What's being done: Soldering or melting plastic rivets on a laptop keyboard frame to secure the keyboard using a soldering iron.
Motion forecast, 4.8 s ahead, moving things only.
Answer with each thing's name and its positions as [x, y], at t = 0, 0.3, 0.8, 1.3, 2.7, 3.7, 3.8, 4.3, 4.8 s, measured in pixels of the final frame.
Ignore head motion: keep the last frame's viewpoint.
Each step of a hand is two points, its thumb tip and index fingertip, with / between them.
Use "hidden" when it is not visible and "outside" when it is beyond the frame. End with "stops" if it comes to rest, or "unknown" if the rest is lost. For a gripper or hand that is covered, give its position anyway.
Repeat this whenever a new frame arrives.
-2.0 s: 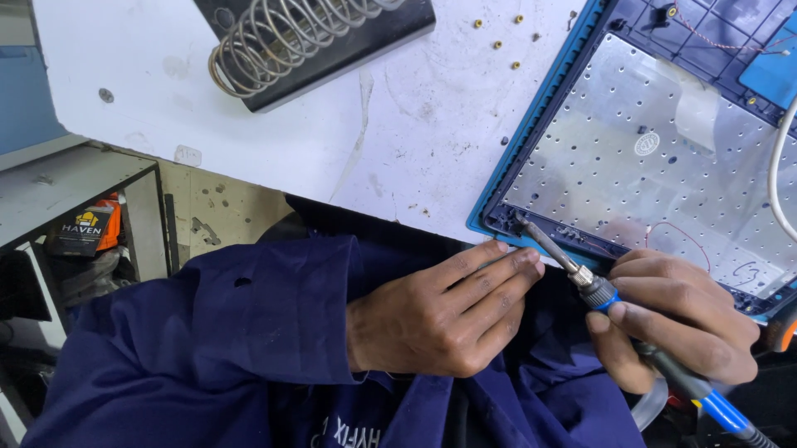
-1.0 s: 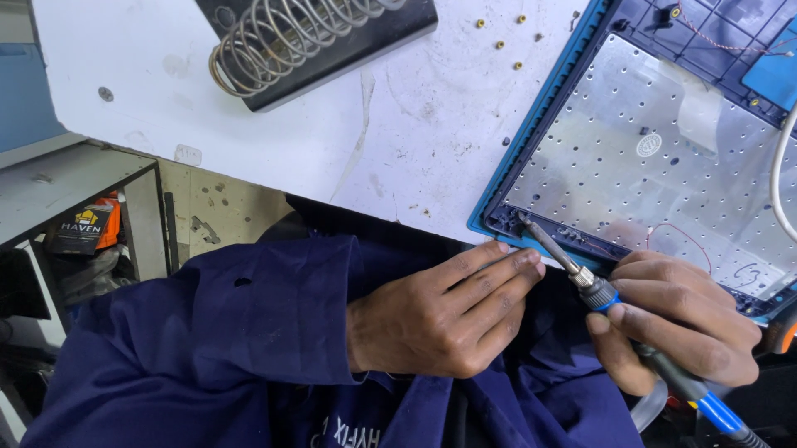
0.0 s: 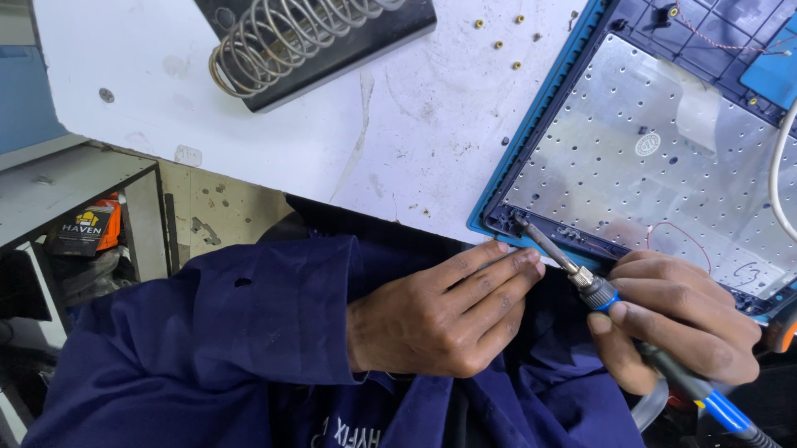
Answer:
blue soldering iron: [620, 311] [620, 310] [621, 312] [621, 310] [676, 322] [639, 309] stops
right hand: [593, 311]/[625, 314] [595, 311]/[623, 313] [595, 311]/[624, 314] [598, 312]/[627, 314] [683, 329]/[631, 300] [618, 303]/[629, 291] [617, 305]/[630, 293] [614, 307]/[620, 291] [616, 307]/[623, 294]

